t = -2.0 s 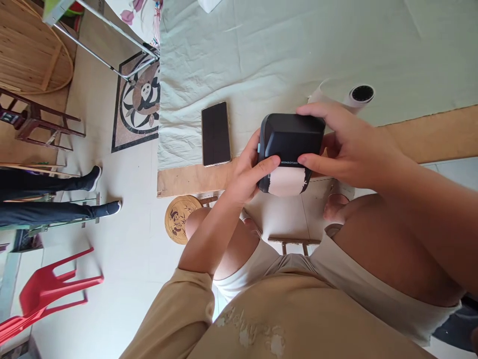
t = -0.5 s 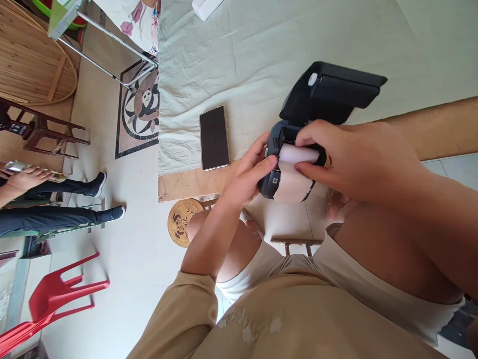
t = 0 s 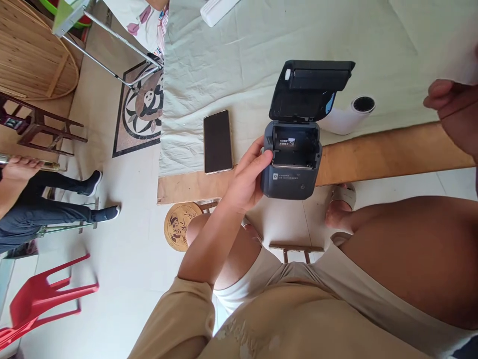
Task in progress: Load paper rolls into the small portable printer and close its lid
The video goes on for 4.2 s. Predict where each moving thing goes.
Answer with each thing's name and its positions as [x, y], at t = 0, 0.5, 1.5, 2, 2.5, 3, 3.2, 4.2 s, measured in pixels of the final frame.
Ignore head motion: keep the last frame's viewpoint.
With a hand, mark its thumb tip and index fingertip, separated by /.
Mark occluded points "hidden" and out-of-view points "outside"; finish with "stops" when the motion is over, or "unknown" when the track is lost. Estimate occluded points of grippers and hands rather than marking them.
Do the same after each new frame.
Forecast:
white paper roll with wide black core: [354, 114] [354, 114] [369, 120] [375, 113] [343, 127] [301, 146] [295, 162] [297, 188]
left hand: [275, 138]/[276, 140] [279, 137]/[281, 138] [279, 140]/[279, 139] [279, 140]/[280, 137] [280, 139]/[280, 139] [278, 142]/[278, 137] [273, 139]/[279, 140] [295, 156]/[281, 138]

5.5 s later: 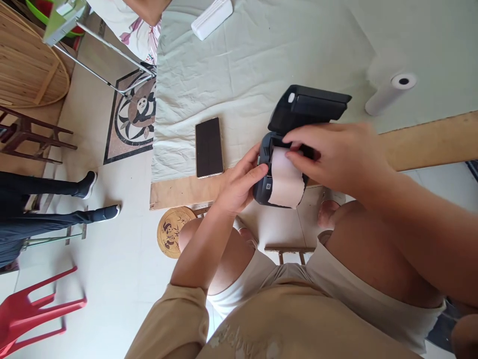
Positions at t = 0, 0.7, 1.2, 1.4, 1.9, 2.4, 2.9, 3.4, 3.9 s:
white paper roll with narrow core: [391, 94] [391, 94] [391, 94] [391, 94] [386, 89] [390, 88] [395, 89] [379, 103] [372, 111]
white paper roll with wide black core: [286, 168] [371, 84] [337, 109] [324, 117] [321, 120] stops
left hand: [273, 153]/[277, 147] [266, 148]/[266, 148] [265, 149]/[267, 148] [265, 149]/[268, 148] [267, 149]/[268, 143] stops
right hand: [288, 147]/[291, 149] [354, 90]/[345, 95] [315, 130]/[322, 107] [309, 137]/[311, 113] [365, 100]/[373, 76] [365, 111]/[379, 72] [380, 96]/[397, 83] [366, 107]/[379, 96] [370, 102]/[373, 102]

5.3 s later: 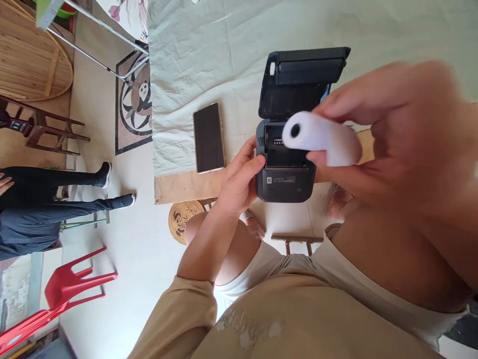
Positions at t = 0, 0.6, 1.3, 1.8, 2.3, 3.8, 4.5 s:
white paper roll with narrow core: hidden [283, 163] [290, 172] [286, 184] [285, 200] [279, 184] [293, 163]
left hand: [269, 141]/[270, 141] [263, 151]/[273, 136] [282, 183]/[274, 132] [283, 182]/[274, 139] [279, 186]/[278, 137] [255, 132]/[272, 139] [271, 143]/[283, 142]

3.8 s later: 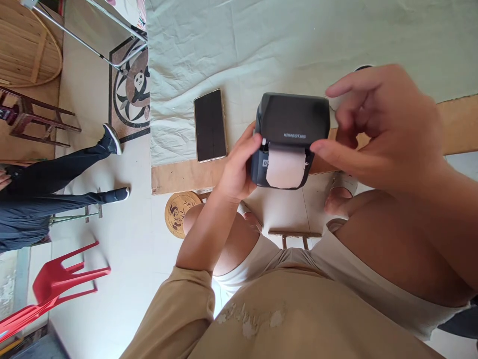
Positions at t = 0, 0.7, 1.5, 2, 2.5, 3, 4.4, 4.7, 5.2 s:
white paper roll with narrow core: [286, 167] [298, 147] [375, 95] [455, 41] stops
white paper roll with wide black core: [361, 70] [361, 70] [361, 70] [361, 70] [369, 71] [341, 115] [282, 176] [286, 180] [284, 175]
left hand: [259, 117]/[276, 126] [279, 123]/[288, 129] [269, 121]/[270, 129] [269, 119]/[273, 128] [270, 123]/[273, 132] [269, 119]/[272, 131] [273, 149]/[271, 130] [280, 137]/[275, 122] [256, 114]/[271, 127]
right hand: [301, 144]/[308, 103] [296, 148]/[307, 143] unknown

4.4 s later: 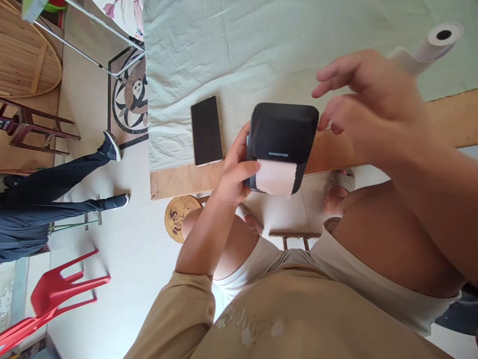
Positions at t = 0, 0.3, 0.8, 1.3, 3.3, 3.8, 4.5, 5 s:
white paper roll with narrow core: [432, 47] [432, 47] [432, 47] [432, 47] [432, 47] [468, 21] [296, 118] [280, 149]
white paper roll with wide black core: [276, 177] [281, 181] [279, 177] [279, 166] [346, 99] stops
left hand: [266, 152]/[266, 134] [272, 141]/[269, 126] [250, 119]/[266, 130] [258, 121]/[272, 132] [261, 123]/[266, 131] [262, 121]/[268, 131] [263, 126]/[264, 129] [264, 128]/[266, 128]
right hand: [309, 107]/[297, 86] [285, 157]/[276, 114] [290, 155]/[278, 113] [300, 137]/[295, 108] [393, 62]/outside [413, 35]/outside [292, 132]/[280, 112] [276, 163]/[283, 171]

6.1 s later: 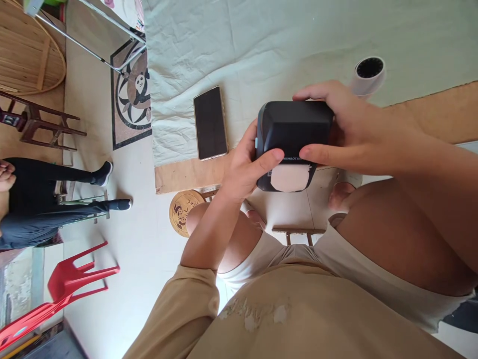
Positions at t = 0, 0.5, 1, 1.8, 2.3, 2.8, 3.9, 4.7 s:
black portable printer: [293, 142] [292, 141] [293, 129] [289, 145] [292, 143] [291, 142] [286, 146] [288, 140]
white paper roll with narrow core: [290, 177] [289, 173] [289, 144] [333, 128] hidden hidden [429, 41] [429, 41]
white paper roll with wide black core: [366, 78] [366, 78] [366, 78] [366, 78] [366, 78] [366, 78] [322, 129] [292, 147]
left hand: [285, 133]/[278, 118] [256, 117]/[270, 127] [254, 113]/[272, 110] [263, 121]/[279, 112] [267, 113]/[273, 111] [269, 114]/[274, 109] [269, 114]/[273, 111] [268, 148]/[273, 116]
right hand: [291, 156]/[279, 105] [293, 147]/[289, 101] [322, 117]/[321, 87] [383, 100]/[372, 92] unknown

